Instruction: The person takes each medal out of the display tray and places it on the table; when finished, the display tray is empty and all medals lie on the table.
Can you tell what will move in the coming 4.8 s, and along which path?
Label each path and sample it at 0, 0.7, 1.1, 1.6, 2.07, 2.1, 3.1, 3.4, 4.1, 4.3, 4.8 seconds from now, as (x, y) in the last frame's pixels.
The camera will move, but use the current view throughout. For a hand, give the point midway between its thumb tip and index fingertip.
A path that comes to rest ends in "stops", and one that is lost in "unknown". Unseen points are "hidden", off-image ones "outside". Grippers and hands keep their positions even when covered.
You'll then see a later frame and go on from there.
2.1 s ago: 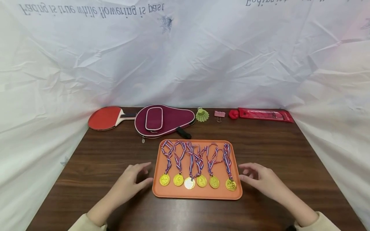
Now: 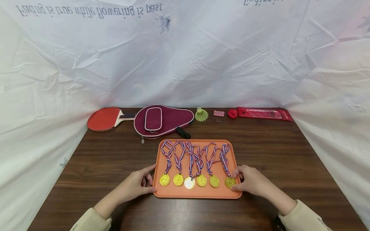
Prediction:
gold medal with striped ribbon: (230, 183) (234, 173) (241, 156) (246, 138) (246, 154) (246, 154) (247, 158) stops
right hand: (235, 185) (241, 175) (249, 156) (253, 140) (252, 153) (252, 154) (244, 161) (227, 174) (216, 182) stops

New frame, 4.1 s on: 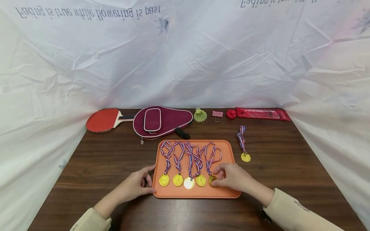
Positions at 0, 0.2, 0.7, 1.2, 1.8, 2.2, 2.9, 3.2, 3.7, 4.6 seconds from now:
gold medal with striped ribbon: (213, 180) (212, 180) (213, 180) (216, 173) (233, 151) (256, 139) (260, 151) (261, 154) stops
right hand: (215, 181) (215, 182) (216, 182) (219, 172) (238, 150) (260, 138) (265, 150) (265, 153) (267, 155) (239, 156)

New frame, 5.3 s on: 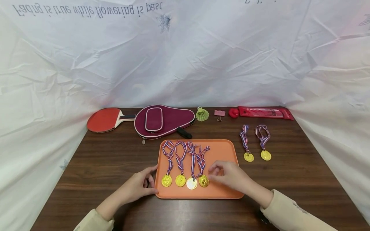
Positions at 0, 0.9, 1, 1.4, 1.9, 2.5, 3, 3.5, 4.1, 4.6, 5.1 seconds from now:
gold medal with striped ribbon: (204, 181) (204, 181) (204, 182) (205, 183) (210, 176) (240, 157) (278, 144) (289, 144) (288, 164) (290, 165) (291, 166)
right hand: (211, 176) (205, 183) (206, 184) (207, 183) (214, 175) (245, 157) (286, 145) (298, 145) (295, 164) (297, 165) (295, 156)

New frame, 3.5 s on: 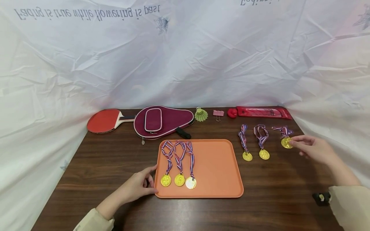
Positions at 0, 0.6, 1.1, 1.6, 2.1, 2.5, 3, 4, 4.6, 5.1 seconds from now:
gold medal with striped ribbon: (287, 142) (286, 163) (288, 164) stops
right hand: (295, 144) (293, 163) (295, 164) (293, 155) (249, 155) (238, 155) stops

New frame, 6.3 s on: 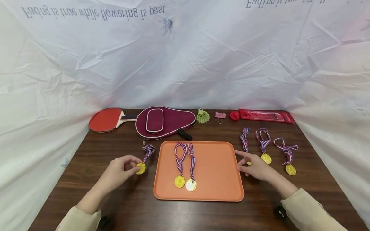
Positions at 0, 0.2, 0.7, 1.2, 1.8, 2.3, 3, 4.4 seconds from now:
gold medal with striped ribbon: (140, 168) (139, 176) (138, 183) (135, 184) stops
left hand: (140, 168) (138, 175) (138, 183) (136, 181) (146, 173) (172, 181) (180, 184) (174, 179)

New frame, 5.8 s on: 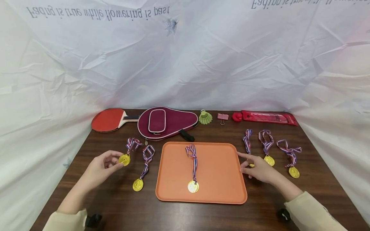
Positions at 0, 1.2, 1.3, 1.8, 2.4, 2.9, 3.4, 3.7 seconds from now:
gold medal with striped ribbon: (124, 160) (119, 181) stops
left hand: (122, 162) (118, 177) (116, 177) (136, 166) (190, 184) (194, 188) stops

